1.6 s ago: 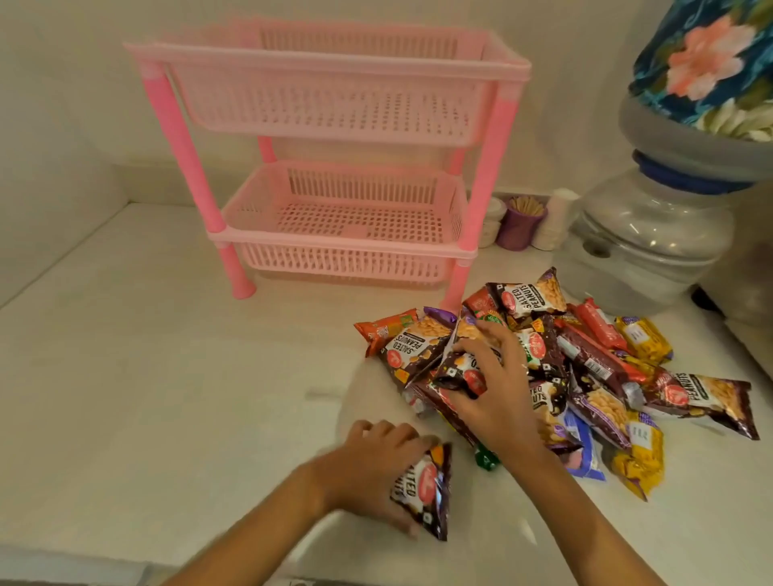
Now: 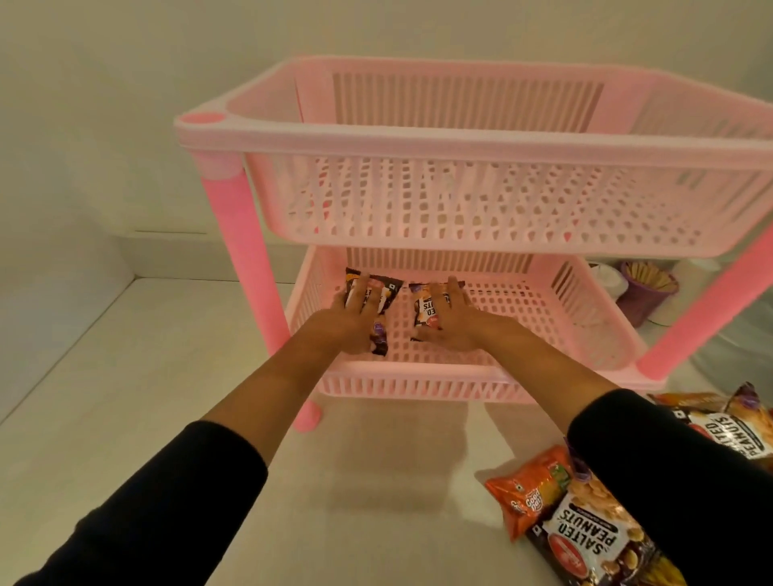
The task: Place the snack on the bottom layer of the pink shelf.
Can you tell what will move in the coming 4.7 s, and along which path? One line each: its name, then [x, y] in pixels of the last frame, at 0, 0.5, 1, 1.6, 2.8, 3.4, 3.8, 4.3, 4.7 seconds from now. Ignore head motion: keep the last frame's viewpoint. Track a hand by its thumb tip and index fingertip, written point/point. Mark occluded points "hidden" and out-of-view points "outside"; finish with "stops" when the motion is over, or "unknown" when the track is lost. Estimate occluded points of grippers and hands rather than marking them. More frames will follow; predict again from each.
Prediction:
salted peanuts packet: [372, 304] [370, 297] [367, 289] [354, 287] stops
salted peanuts packet: [431, 309] [420, 300] [407, 290] stops
orange snack packet: [531, 488] [531, 488] [531, 488] [531, 468] [459, 297] [463, 322] [462, 303] [457, 293] [452, 294]
salted peanuts packet: [587, 534] [587, 534] [587, 534] [563, 517] [547, 308] [502, 321] [495, 308] [486, 295] [491, 293]

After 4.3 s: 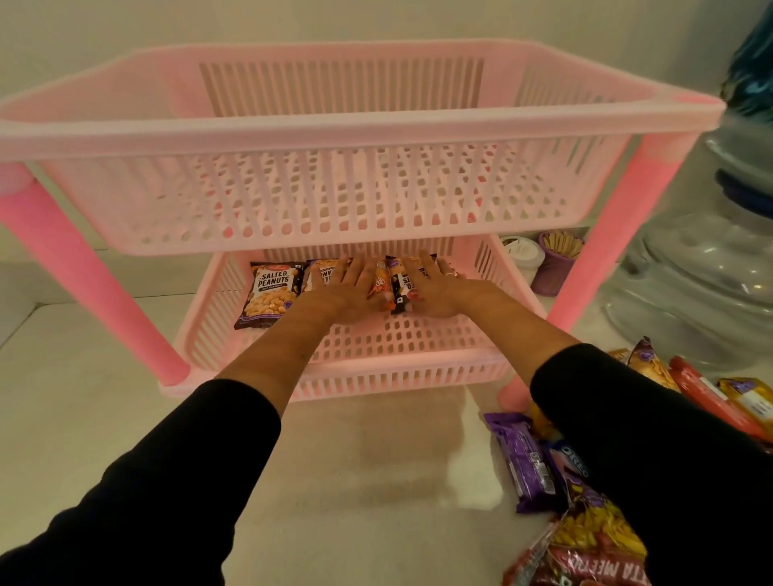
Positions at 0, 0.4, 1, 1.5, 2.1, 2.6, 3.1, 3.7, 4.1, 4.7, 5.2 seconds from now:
purple snack packet: [525, 460] [525, 460] [521, 456] [474, 493] [288, 343] [251, 304] [255, 311] [263, 315] [265, 314] [268, 314] [340, 298]
maroon and yellow Khatta Meetha packet: [592, 546] [592, 546] [577, 585] [579, 567] [507, 454] [391, 304] [462, 327] [461, 324] [464, 323] [458, 330] [475, 327]
left hand: [389, 290]/[372, 254] [436, 347]/[450, 324] [546, 483]/[524, 450] [487, 504]/[480, 472] [311, 352]/[309, 311] [258, 289]/[251, 285] [265, 294]/[257, 286] [275, 300]/[262, 286] [277, 299]/[264, 284] [278, 300]/[265, 287] [331, 280]/[347, 272]
right hand: [407, 304]/[405, 257] [480, 334]/[471, 306] outside/[582, 514] outside/[577, 552] [519, 495]/[542, 509] [412, 314]/[414, 319] [462, 300]/[446, 298] [436, 341]/[458, 298] [455, 340]/[475, 291] [482, 346]/[463, 330] [333, 300]/[341, 304]

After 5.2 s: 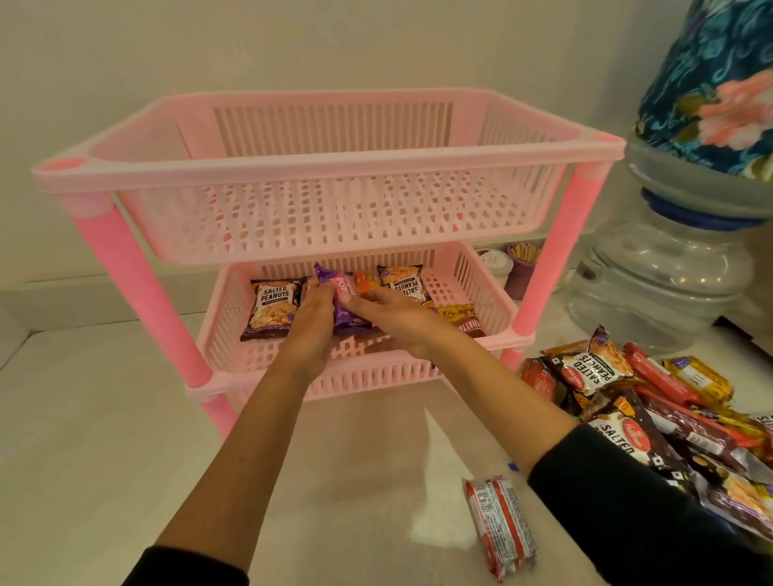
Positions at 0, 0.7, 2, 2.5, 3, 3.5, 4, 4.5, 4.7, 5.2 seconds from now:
purple snack packet: [343, 298] [436, 254] [438, 283] stops
orange, red and white biscuit packet: [500, 526] [500, 526] [500, 526] [495, 504] [498, 519] [389, 329] [378, 335] stops
green and white biscuit packet: [631, 547] [631, 547] [631, 547] [624, 555] [597, 547] [453, 323] [416, 333] [409, 333] [405, 322] [405, 322]
left hand: [333, 284]/[344, 279] [380, 347]/[367, 358] [413, 416]/[397, 379] [525, 522]/[469, 480] [485, 487]/[510, 492] [382, 301]/[387, 315] [387, 329]/[373, 329] [379, 330]/[355, 339] [356, 299]/[343, 304] [499, 421]/[503, 403]
right hand: [339, 299]/[343, 304] [432, 253]/[442, 239] [592, 405]/[582, 392] [613, 582]/[639, 531] [601, 554]/[600, 527] [447, 315]/[443, 325] [391, 326]/[411, 308] [401, 321]/[406, 304] [410, 290]/[408, 269] [560, 409]/[563, 391]

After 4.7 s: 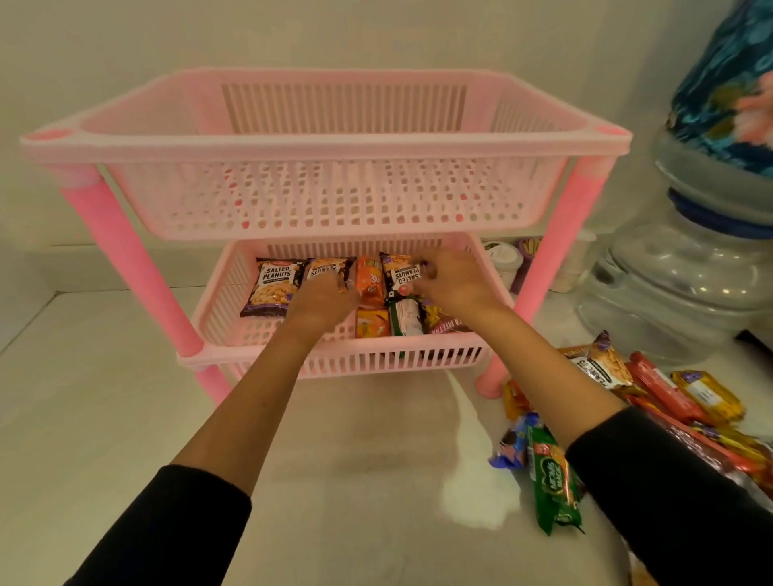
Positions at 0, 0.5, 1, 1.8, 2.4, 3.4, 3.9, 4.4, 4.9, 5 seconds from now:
blue Oreo packet: [513, 443] [513, 443] [534, 469] [309, 302] [307, 328] stops
green Mom's Magic biscuit packet: [554, 481] [554, 481] [574, 495] [361, 288] [337, 326] [340, 316] stops
salted peanuts packet: outside outside outside outside outside outside outside outside [562, 580] [562, 580]
salted peanuts packet: [671, 502] [671, 502] [671, 502] [671, 502] [671, 502] [671, 502] [651, 491] [558, 472] [538, 468] [544, 470]
left hand: [355, 288]/[342, 292] [487, 427]/[495, 409] [549, 474]/[535, 468] [326, 284]/[311, 302] [314, 322]/[297, 326] [453, 427]/[464, 413] [646, 513]/[610, 465] [603, 528]/[596, 498] [603, 526]/[595, 500] [610, 524]/[608, 494]
right hand: [409, 283]/[410, 261] [552, 422]/[558, 403] [550, 515]/[596, 463] [342, 272]/[366, 256] [338, 321]/[340, 301] [602, 435]/[587, 425] [709, 565]/[708, 551] outside/[761, 564] outside outside

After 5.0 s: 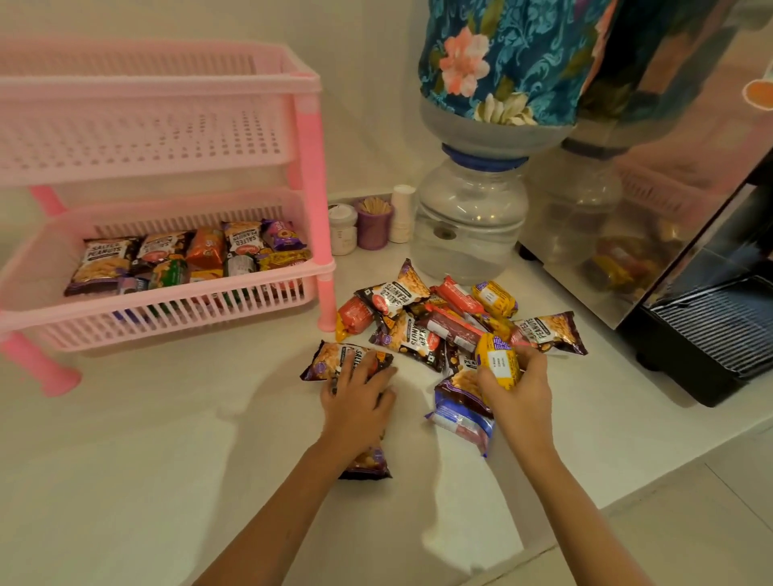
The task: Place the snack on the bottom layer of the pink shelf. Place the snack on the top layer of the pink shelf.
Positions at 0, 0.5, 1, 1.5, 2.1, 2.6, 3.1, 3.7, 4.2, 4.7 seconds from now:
yellow biscuit packet: [496, 361] [273, 300] [52, 276] [51, 304] stops
salted peanuts packet: [365, 457] [365, 457] [365, 457] [365, 457] [365, 457] [355, 432] [295, 390] outside outside outside
salted peanuts packet: [344, 361] [332, 360] [332, 360] [332, 360] [332, 360] [326, 360] [326, 329] [49, 7] [82, 59] [73, 95]
left hand: [389, 385]/[394, 368] [105, 324]/[72, 283] outside outside [57, 354]/[41, 314] [366, 420]/[317, 395] [305, 387]/[286, 367] outside unknown
right hand: [476, 365]/[509, 344] [235, 294]/[254, 268] [9, 258]/[57, 241] [26, 288]/[61, 278] [194, 321]/[191, 313] [321, 381]/[323, 338] [320, 339]/[316, 305] outside [48, 33]/[103, 18] [62, 115]/[72, 71]

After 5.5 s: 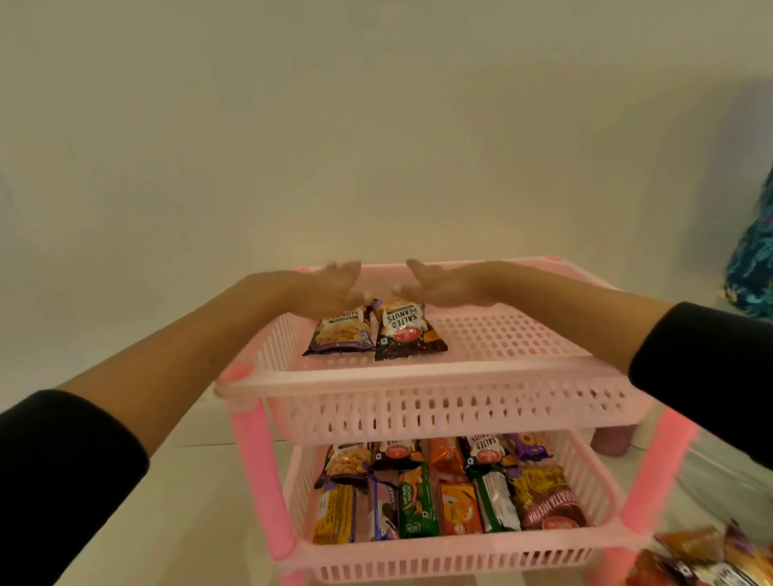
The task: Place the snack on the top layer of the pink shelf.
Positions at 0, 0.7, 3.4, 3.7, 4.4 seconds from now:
red-orange snack packet: [652, 570] [652, 570] hidden [461, 328] [606, 370]
salted peanuts packet: outside outside hidden [507, 323] [656, 368]
left hand: [373, 290]/[361, 257] [711, 496]/[740, 479] unknown
right hand: [392, 286]/[403, 257] outside unknown

